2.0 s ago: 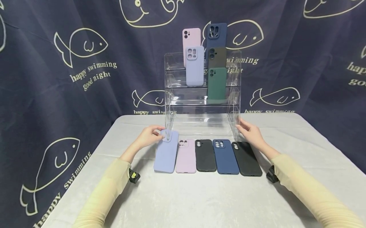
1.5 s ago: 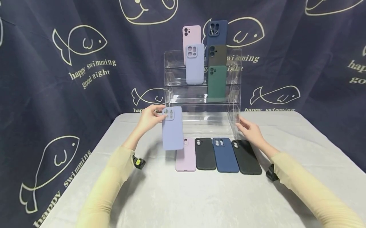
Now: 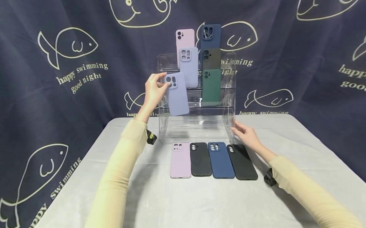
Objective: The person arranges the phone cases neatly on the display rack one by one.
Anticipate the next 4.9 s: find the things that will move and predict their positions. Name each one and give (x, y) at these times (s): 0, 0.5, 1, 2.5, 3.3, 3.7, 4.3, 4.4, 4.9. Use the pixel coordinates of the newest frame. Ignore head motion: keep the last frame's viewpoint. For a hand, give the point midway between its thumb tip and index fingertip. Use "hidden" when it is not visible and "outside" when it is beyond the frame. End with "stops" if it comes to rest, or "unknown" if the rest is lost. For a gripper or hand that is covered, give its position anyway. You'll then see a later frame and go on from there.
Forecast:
lavender phone case: (177, 94) (181, 85) (182, 83) (186, 87) stops
left hand: (171, 78) (175, 68) (178, 67) (170, 88) (170, 112) (171, 124) (177, 139) (177, 139) (178, 146)

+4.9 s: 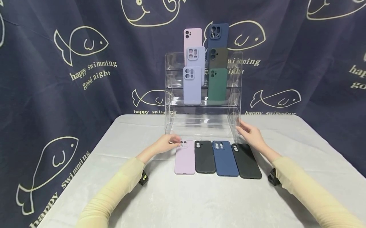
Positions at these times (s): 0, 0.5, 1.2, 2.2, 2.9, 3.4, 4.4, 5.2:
pink phone case: (185, 158) (185, 161) (185, 165) (183, 156) (185, 145) (193, 128) (207, 102) (215, 101)
left hand: (184, 144) (182, 148) (182, 151) (184, 138) (185, 128) (190, 113) (204, 87) (213, 86)

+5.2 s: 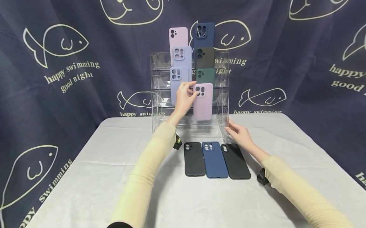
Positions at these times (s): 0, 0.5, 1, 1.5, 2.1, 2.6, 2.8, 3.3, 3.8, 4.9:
black phone case: (195, 159) (195, 159) (195, 159) (195, 159) (195, 159) (195, 159) (195, 159) (194, 163) (189, 167) (185, 171)
left hand: (200, 86) (200, 90) (194, 95) (189, 106) (188, 126) (189, 140) (190, 145) (189, 149) (188, 148) (183, 156)

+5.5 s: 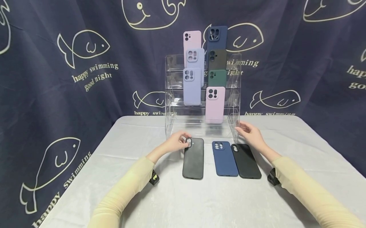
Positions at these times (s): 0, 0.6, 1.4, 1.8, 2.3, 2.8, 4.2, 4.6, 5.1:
black phone case: (193, 158) (192, 148) (189, 129) (187, 118) (188, 106) (187, 100) (191, 105) stops
left hand: (193, 142) (191, 131) (185, 115) (183, 104) (183, 92) (184, 88) (189, 102) (198, 112) (209, 125)

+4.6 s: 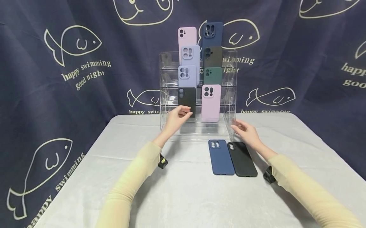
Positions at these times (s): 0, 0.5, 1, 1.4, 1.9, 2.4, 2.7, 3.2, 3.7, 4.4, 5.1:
black phone case: (242, 159) (242, 159) (242, 159) (242, 159) (242, 160) (244, 159) (244, 157) (243, 144) (227, 131) (205, 121) (191, 119)
left hand: (194, 111) (206, 124) (184, 118) (168, 115) (164, 120) (165, 121) stops
right hand: (238, 123) (238, 123) (239, 127) (241, 142) (245, 149) (251, 143) (253, 139) (255, 127) (241, 115) (217, 106) (201, 105)

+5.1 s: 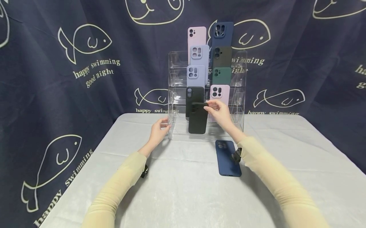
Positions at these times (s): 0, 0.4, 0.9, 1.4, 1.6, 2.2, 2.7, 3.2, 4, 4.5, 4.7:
right hand: (209, 105) (204, 108) (208, 111) (217, 119) (220, 122) (228, 133) (228, 145) (230, 148) (236, 150) (235, 140) (236, 132)

